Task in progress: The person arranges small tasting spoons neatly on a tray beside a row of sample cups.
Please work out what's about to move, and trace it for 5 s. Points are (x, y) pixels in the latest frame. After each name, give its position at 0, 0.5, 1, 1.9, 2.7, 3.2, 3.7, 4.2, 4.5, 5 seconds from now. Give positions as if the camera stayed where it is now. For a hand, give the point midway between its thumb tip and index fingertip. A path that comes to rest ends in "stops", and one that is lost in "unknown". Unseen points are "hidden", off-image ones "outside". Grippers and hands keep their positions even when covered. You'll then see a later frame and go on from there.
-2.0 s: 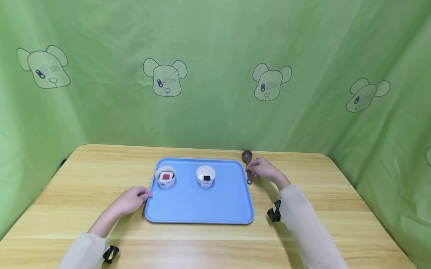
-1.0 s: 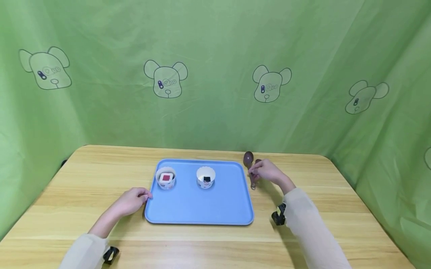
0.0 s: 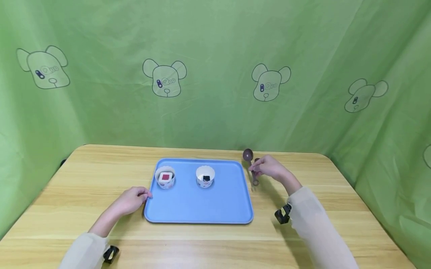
brown plastic spoon: (251, 167) (250, 169) (248, 170) (236, 168) (228, 167) (223, 167) (216, 169) (212, 171) (210, 171) (205, 172)
right hand: (262, 168) (261, 170) (259, 171) (248, 170) (240, 168) (234, 169) (226, 171) (222, 172) (220, 173) (215, 174)

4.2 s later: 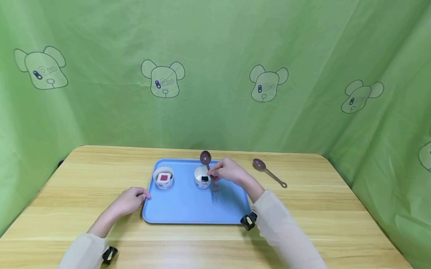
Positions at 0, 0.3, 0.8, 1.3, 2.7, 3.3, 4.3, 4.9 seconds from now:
brown plastic spoon: (210, 171) (208, 172) (203, 173) (196, 175) (182, 186) (183, 189) (183, 192) (181, 193)
right hand: (220, 173) (219, 173) (214, 174) (207, 176) (193, 188) (194, 190) (194, 192) (194, 193)

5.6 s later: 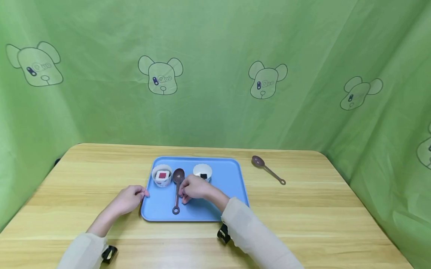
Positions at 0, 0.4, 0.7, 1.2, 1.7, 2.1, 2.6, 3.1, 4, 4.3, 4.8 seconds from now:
right hand: (193, 193) (192, 191) (194, 189) (202, 183) (211, 177) (220, 174) (230, 170) (239, 167) (256, 166) (262, 165) (270, 168)

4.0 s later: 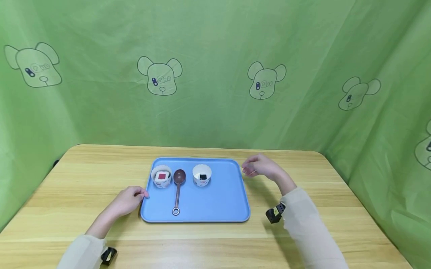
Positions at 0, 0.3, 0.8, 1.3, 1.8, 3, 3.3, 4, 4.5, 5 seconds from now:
brown plastic spoon: (268, 170) (268, 170) (268, 170) (268, 170) (267, 170) (266, 171) (265, 172) (265, 177) (263, 178) (259, 177)
right hand: (256, 166) (261, 165) (269, 168) (275, 171) (278, 168) (276, 169) (274, 170) (272, 173) (271, 174) (268, 173)

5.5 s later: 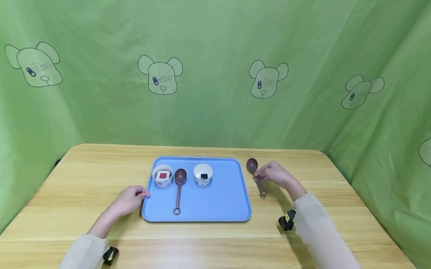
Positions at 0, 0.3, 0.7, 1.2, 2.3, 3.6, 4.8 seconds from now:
brown plastic spoon: (257, 177) (255, 176) (253, 177) (250, 177) (244, 179) (230, 184) (224, 189)
right hand: (266, 173) (265, 173) (264, 173) (261, 173) (254, 176) (241, 180) (234, 185)

